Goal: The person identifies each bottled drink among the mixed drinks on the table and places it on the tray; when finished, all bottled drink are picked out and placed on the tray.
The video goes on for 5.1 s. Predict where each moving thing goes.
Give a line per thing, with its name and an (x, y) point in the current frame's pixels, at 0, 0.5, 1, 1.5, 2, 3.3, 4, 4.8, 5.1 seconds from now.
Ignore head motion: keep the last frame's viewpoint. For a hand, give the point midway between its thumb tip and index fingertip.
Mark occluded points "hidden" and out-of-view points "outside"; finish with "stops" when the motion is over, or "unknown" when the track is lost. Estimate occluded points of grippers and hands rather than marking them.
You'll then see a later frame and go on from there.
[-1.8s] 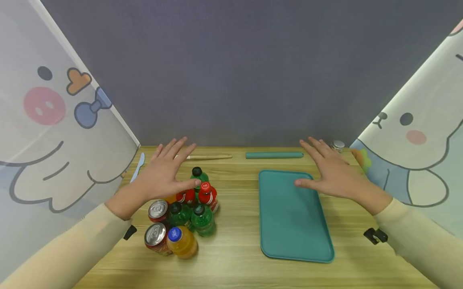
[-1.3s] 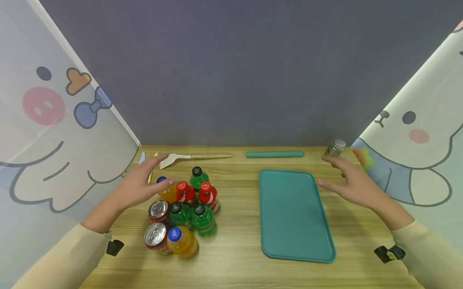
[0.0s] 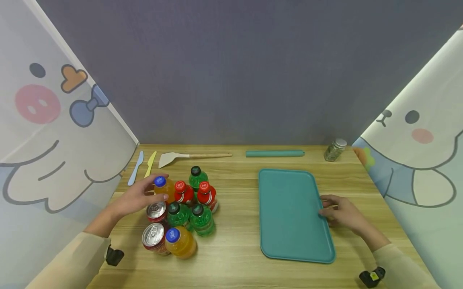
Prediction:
orange soda bottle with blue cap: (165, 189) (166, 189) (166, 188) (161, 183) (155, 167) (270, 148) (294, 163) (304, 169) (305, 169)
left hand: (163, 188) (162, 188) (159, 189) (153, 181) (145, 161) (277, 133) (303, 153) (314, 161) (315, 161)

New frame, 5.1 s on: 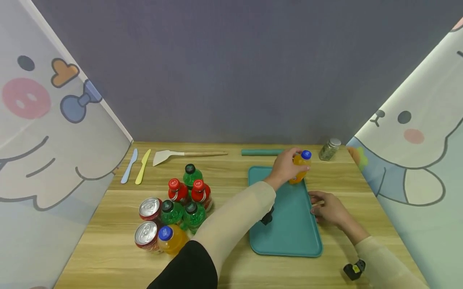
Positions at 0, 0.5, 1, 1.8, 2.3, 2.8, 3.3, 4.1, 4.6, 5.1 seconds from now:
red bottle with red cap: (179, 192) (179, 192) (179, 192) (179, 192) (179, 192) (179, 192) (179, 192) (179, 192) (176, 188) (170, 179)
left hand: (310, 160) (307, 159) (296, 149) (219, 148) (177, 171) (172, 185) (175, 192) (175, 193) (169, 185) (160, 171)

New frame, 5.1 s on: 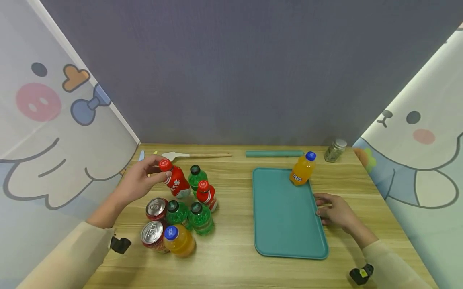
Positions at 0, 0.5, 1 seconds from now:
red bottle with red cap: (175, 179) (174, 161) (202, 145)
left hand: (165, 172) (163, 149) (197, 129)

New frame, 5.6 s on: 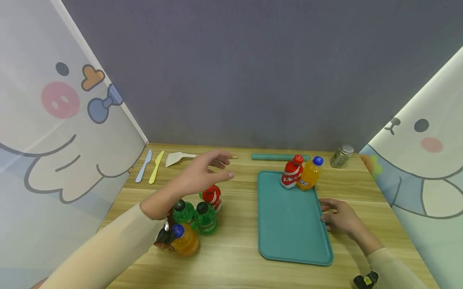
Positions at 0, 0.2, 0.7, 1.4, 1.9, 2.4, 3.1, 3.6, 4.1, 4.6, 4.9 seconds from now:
green soda bottle with black cap: (184, 214) (184, 214) (184, 214) (184, 214) (185, 212) (186, 212) (185, 204) (180, 184) (193, 163) (226, 151) (247, 151)
left hand: (233, 167) (217, 174) (185, 192) (178, 208) (178, 211) (179, 214) (177, 199) (168, 174) (179, 146) (222, 133) (248, 134)

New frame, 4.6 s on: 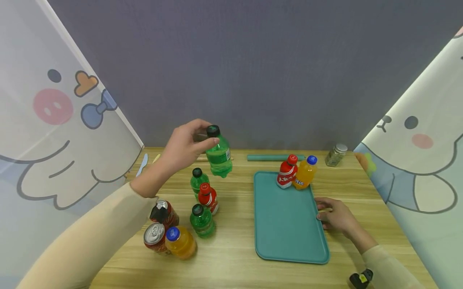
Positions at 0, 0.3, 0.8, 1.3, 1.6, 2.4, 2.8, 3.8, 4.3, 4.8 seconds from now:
green soda bottle with black cap: (218, 153) (240, 152) (266, 160) (266, 164) (267, 168) stops
left hand: (215, 135) (241, 136) (269, 147) (272, 153) (273, 158) (276, 161) (274, 157) (219, 165) (187, 208) (174, 237)

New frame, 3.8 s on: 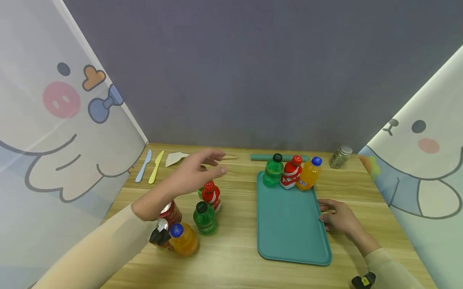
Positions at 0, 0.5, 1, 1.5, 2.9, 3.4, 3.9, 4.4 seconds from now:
orange soda bottle with blue cap: (184, 239) (184, 239) (184, 239) (183, 235) (198, 230) (239, 220) (279, 208) (298, 200)
left hand: (225, 163) (192, 205) (178, 233) (177, 239) (182, 232) (225, 218) (283, 200) (308, 190)

